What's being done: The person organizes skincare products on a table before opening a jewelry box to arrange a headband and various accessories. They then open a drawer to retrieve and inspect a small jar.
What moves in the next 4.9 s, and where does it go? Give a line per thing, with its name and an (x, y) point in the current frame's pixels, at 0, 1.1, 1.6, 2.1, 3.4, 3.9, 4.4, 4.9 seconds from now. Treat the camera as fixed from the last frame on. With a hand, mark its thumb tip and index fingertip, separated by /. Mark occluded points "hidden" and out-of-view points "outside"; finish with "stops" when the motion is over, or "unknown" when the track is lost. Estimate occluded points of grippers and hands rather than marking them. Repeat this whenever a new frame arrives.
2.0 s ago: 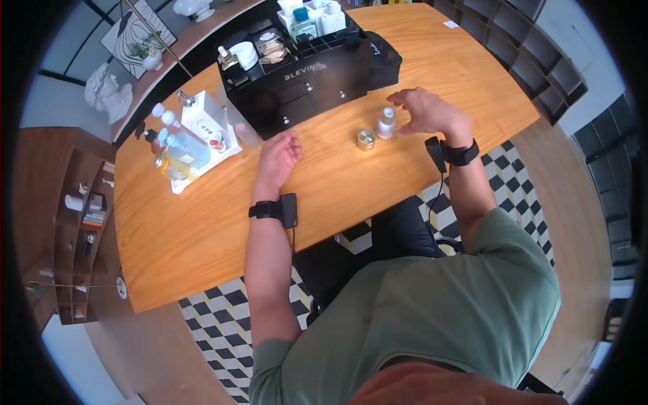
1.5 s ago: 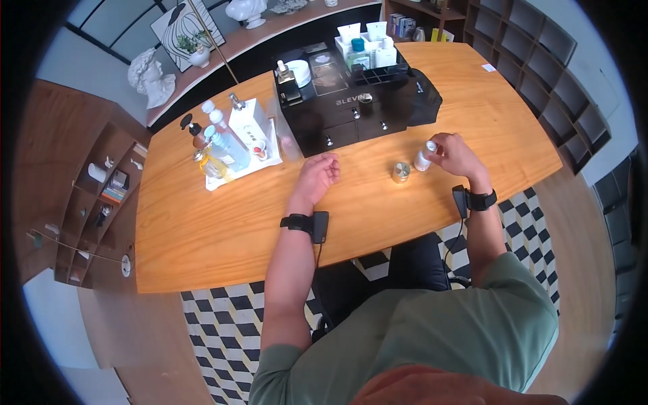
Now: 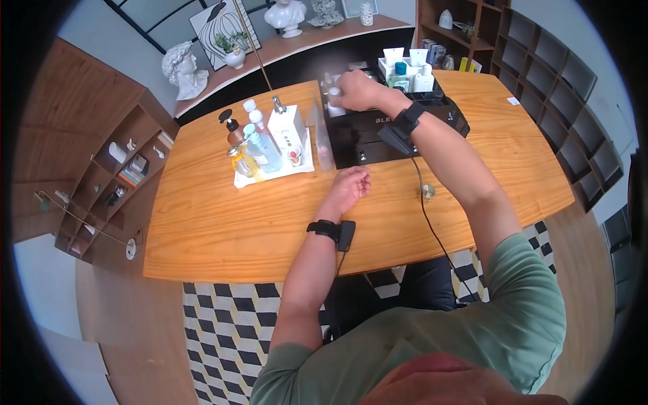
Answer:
small gold jar: (427, 191) (426, 191) (409, 149) (348, 101) stops
left hand: (364, 172)/(369, 171) (362, 171)/(366, 170) (363, 172)/(367, 171) (363, 172)/(367, 169) (363, 174)/(367, 173) (370, 148)/(369, 143) (363, 100)/(367, 91) (356, 100)/(359, 95)
right hand: (335, 103)/(344, 95) (426, 200)/(426, 188) (419, 154)/(421, 144) (353, 96)/(352, 94) (473, 122)/(473, 140) (446, 136)/(447, 130) (443, 142)/(444, 131) (443, 143)/(445, 131)

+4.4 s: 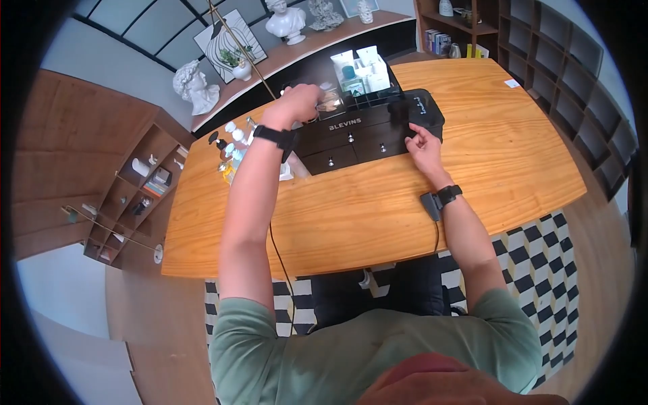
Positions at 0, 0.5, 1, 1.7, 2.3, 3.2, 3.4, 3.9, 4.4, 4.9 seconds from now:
small white bottle with silver cap: (290, 119) (290, 119) (290, 119) (292, 117) (309, 113) stops
left hand: (312, 111)/(317, 101) (309, 111)/(313, 106) (291, 88)/(282, 81) (290, 112)/(282, 113) (311, 111)/(305, 108) (290, 99)/(287, 97) (291, 103)/(288, 98) (290, 104)/(286, 99) (291, 103)/(285, 97) (297, 115)/(305, 97)

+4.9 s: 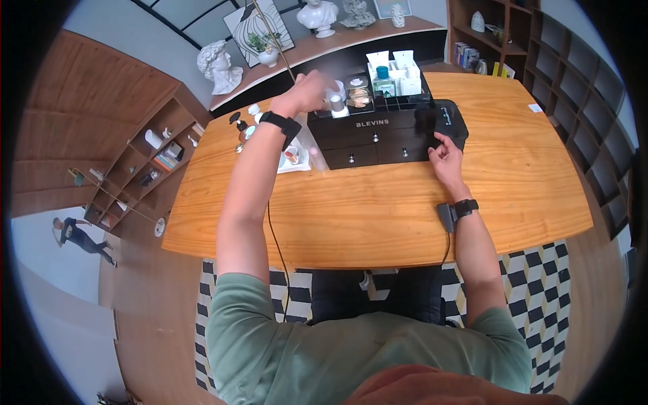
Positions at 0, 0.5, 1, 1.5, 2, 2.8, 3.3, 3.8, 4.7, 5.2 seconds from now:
small white bottle with silver cap: (338, 106) (338, 106) (338, 106) (338, 106) (337, 103) (336, 93) stops
left hand: (325, 107)/(335, 90) (323, 110)/(341, 104) (323, 113)/(341, 104) (316, 116)/(326, 112) (338, 111)/(344, 97) (336, 84)/(337, 70) (334, 92)/(340, 77) (329, 91)/(321, 79) (314, 115)/(307, 108) (312, 148)/(307, 150)

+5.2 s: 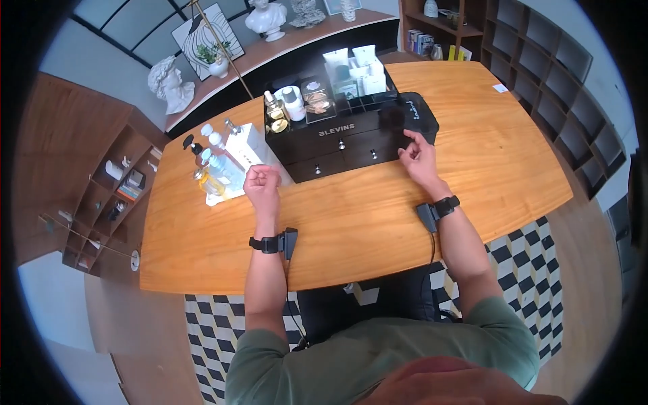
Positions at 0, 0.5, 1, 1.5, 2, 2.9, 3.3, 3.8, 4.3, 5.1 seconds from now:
left hand: (273, 167)/(269, 170) (290, 173)/(285, 177) (292, 173)/(287, 176) (294, 173)/(291, 175) (293, 173)/(290, 176) (286, 95)/(272, 80) (292, 95)/(284, 85) (292, 98)/(285, 88) (280, 93)/(274, 83) (269, 129)/(264, 133)

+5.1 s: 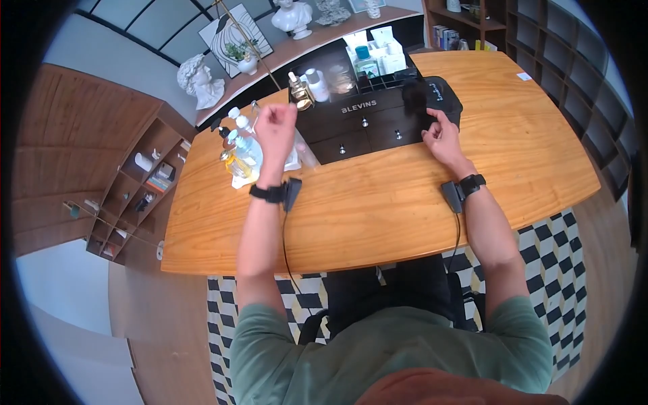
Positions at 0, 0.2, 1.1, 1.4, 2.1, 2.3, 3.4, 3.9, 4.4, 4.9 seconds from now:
wide black jewelry drawer: (363, 122) (363, 122) (363, 122) (363, 123) (364, 130) (364, 130) (370, 142) (374, 147) stops
left hand: (292, 105)/(287, 108) (304, 138)/(301, 144) (315, 157)/(313, 166) (315, 157)/(313, 166) (296, 151)/(305, 164) (299, 150)/(307, 162) (304, 176)/(326, 165) (305, 188)/(331, 167) (302, 194)/(326, 175) (305, 191)/(324, 181)
right hand: (426, 133)/(428, 111) (425, 131)/(427, 111) (370, 142)/(367, 126) (364, 141)/(360, 124) (397, 125)/(397, 126) (446, 102)/(445, 103) (428, 124)/(420, 130) (433, 125)/(419, 128) (434, 132)/(424, 137) (433, 130)/(421, 134)

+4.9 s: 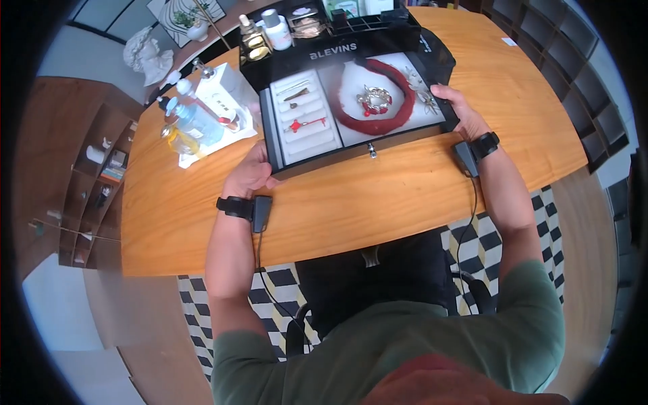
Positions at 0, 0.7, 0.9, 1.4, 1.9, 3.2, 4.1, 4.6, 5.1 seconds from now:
thin silver hair clip: (293, 86) (300, 85) (302, 85) (299, 83) (203, 137) (263, 213) stops
dark metal hair clip: (297, 95) (297, 95) (297, 95) (297, 95) (297, 95) (297, 95) (299, 98) (239, 57) hidden
left hand: (266, 166)/(289, 148) (286, 91)/(293, 80) (287, 94)/(298, 86) (286, 88)/(291, 78) (197, 145)/(191, 130) (277, 98)/(292, 85) (302, 104)/(311, 94) (233, 69)/(237, 56) (231, 161)/(233, 154)

